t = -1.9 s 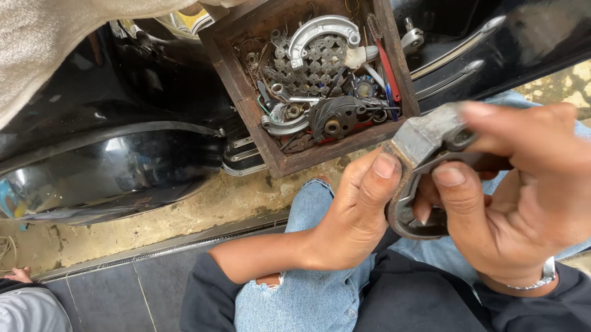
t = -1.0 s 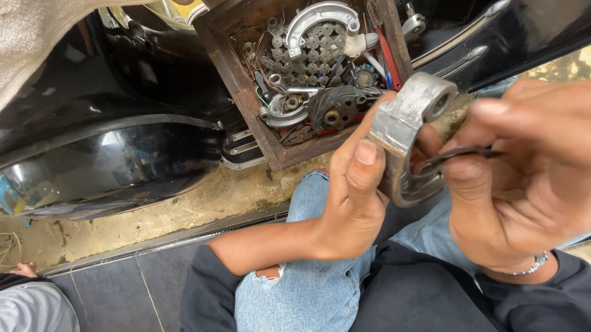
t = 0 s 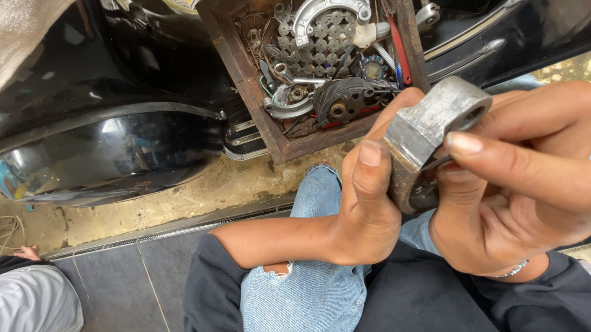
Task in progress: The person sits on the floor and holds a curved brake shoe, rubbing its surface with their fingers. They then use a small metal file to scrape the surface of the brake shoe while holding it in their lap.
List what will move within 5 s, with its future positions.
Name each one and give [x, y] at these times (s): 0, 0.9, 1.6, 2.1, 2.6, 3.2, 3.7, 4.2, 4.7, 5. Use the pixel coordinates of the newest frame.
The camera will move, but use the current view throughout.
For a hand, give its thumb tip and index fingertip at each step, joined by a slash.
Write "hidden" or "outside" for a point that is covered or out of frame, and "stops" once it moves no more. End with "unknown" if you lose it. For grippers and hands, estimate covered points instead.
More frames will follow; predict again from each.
worn grey curved brake shoe: [414, 148] [400, 134] [400, 130] [402, 129] [426, 143] [404, 130] [398, 123] [414, 130] [418, 134] [411, 126]
small flat dark metal file: [438, 162] [416, 162] [415, 155] [423, 136] [454, 164] [424, 148] [410, 155] [433, 148] [440, 154] [427, 138]
left hand: [374, 143]/[439, 117] [364, 142]/[416, 86] [362, 137]/[403, 81] [363, 138]/[406, 78] [391, 159]/[432, 97] [373, 141]/[413, 86] [361, 126]/[423, 124] [372, 130]/[425, 89] [377, 142]/[433, 90] [374, 127]/[423, 136]
right hand: [457, 146]/[465, 136] [436, 150]/[428, 147] [426, 133]/[424, 141] [439, 116]/[443, 116] [456, 136]/[492, 148] [432, 123]/[440, 127] [417, 124]/[416, 138] [450, 134]/[466, 124] [456, 134]/[467, 125] [439, 124]/[450, 118]

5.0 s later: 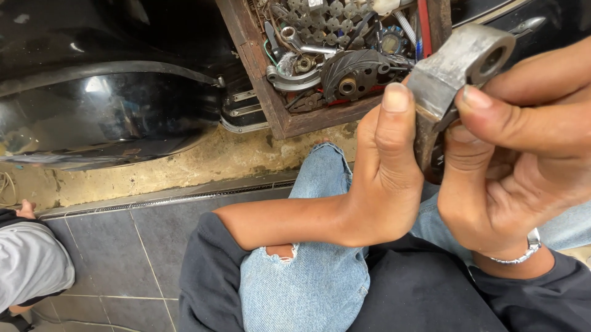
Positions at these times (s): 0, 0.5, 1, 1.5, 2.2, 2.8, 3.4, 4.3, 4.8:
worn grey curved brake shoe: [437, 100] [447, 98] [445, 98] [440, 99] [433, 95] [461, 100] [488, 259] [389, 231] [409, 79]
small flat dark metal file: [452, 116] [461, 115] [457, 113] hidden hidden hidden hidden hidden [409, 35]
left hand: [394, 97]/[448, 113] [404, 101]/[461, 65] [408, 94]/[439, 142] [405, 91]/[443, 135] [392, 77]/[458, 94] [419, 83]/[503, 64] [455, 237]/[471, 278] [360, 176]/[412, 207] [380, 22]/[450, 44]
right hand: [468, 101]/[487, 93] [480, 105]/[497, 98] [472, 101]/[486, 100] [466, 99]/[483, 94] [418, 113]/[428, 138] [495, 103]/[520, 101] [504, 246]/[524, 276] [504, 123]/[504, 68] [423, 48]/[414, 44]

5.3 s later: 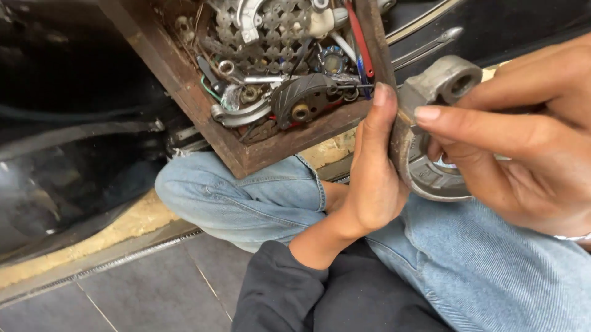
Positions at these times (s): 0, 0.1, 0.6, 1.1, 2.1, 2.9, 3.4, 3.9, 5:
worn grey curved brake shoe: [410, 129] [415, 129] [427, 148] [385, 150] [387, 156] [382, 169] [379, 172] [374, 172] [390, 171]
small flat dark metal file: [420, 127] [424, 129] [435, 151] hidden hidden hidden hidden hidden [413, 168]
left hand: [377, 94]/[430, 121] [379, 97]/[437, 130] [401, 144]/[450, 122] [360, 129]/[404, 109] [362, 144]/[407, 107] [355, 157]/[393, 122] [351, 154]/[386, 127] [349, 151]/[383, 124] [361, 161]/[391, 121]
right hand: [428, 112]/[434, 118] [433, 115]/[445, 108] [431, 129]/[448, 149] [389, 145]/[402, 143] [397, 154]/[413, 158] [396, 165]/[399, 171] [395, 159]/[395, 164] [391, 166]/[388, 169] [406, 174]/[432, 168]

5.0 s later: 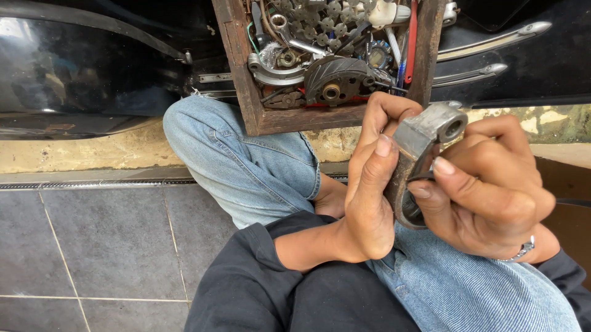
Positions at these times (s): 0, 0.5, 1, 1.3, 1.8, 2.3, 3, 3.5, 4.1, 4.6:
worn grey curved brake shoe: [406, 164] [403, 165] [400, 163] [396, 163] [402, 158] [395, 158] [396, 163] [395, 163] [391, 166] [395, 168]
small flat dark metal file: [423, 173] [415, 177] [411, 177] [405, 181] [412, 171] hidden hidden hidden hidden hidden
left hand: [385, 142]/[422, 118] [382, 142]/[418, 124] [381, 139]/[418, 121] [379, 138]/[415, 123] [382, 127]/[423, 123] [380, 124]/[419, 125] [384, 124]/[421, 134] [382, 128]/[419, 132] [382, 128]/[412, 136] [382, 131]/[416, 138]
right hand: [412, 178]/[443, 177] [412, 182]/[426, 181] [410, 181]/[431, 171] [402, 185]/[413, 179] [407, 177]/[425, 171] [398, 179]/[408, 175] [400, 181]/[416, 178] [403, 174]/[425, 172] [400, 175]/[415, 169] [402, 173]/[421, 169]

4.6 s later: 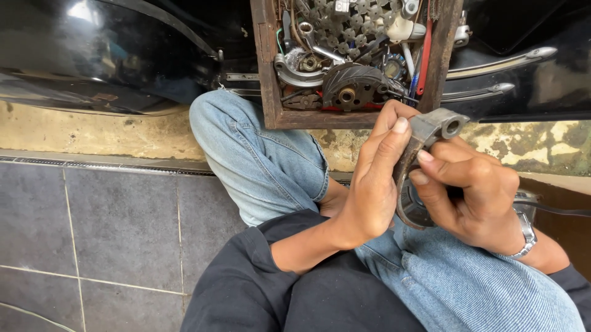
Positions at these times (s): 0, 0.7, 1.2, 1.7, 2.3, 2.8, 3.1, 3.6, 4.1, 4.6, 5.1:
left hand: [399, 123]/[430, 133] [404, 121]/[439, 131] [404, 114]/[430, 118] [402, 115]/[429, 119] [406, 115]/[433, 119] [407, 115]/[435, 125] [408, 117]/[435, 121] [409, 114]/[437, 121] [409, 112]/[432, 131] stops
right hand: [414, 171]/[433, 165] [422, 169]/[445, 167] [423, 166]/[447, 162] [421, 168]/[445, 163] [423, 172]/[438, 167] [416, 179]/[428, 177] [427, 172]/[441, 165] [419, 179]/[434, 177] [419, 175]/[434, 172] [410, 180]/[422, 180] [405, 185]/[412, 183]

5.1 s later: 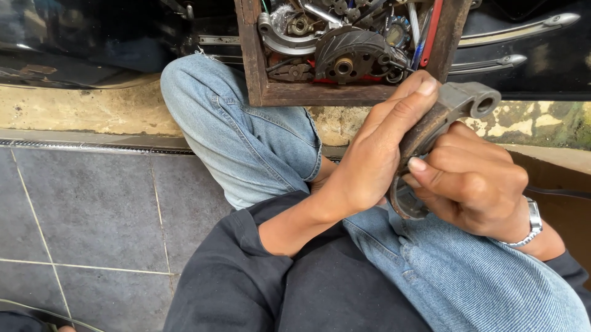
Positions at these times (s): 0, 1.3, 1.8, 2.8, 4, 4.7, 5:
worn grey curved brake shoe: [419, 138] [417, 137] [418, 140] [442, 147] [456, 138] [448, 137] [441, 138]
small flat dark metal file: hidden hidden hidden [492, 151] [469, 149] [456, 149] [445, 156]
left hand: [423, 89]/[447, 115] [420, 88]/[444, 117] [425, 89]/[437, 126] [452, 92]/[477, 122] [453, 92]/[478, 111] [444, 90]/[468, 113] [438, 93]/[463, 118]
right hand: [407, 170]/[418, 170] [415, 153]/[435, 154] [406, 175]/[419, 168] [496, 157]/[545, 129] [474, 156]/[501, 154] [462, 153]/[492, 153] [441, 160]/[462, 165]

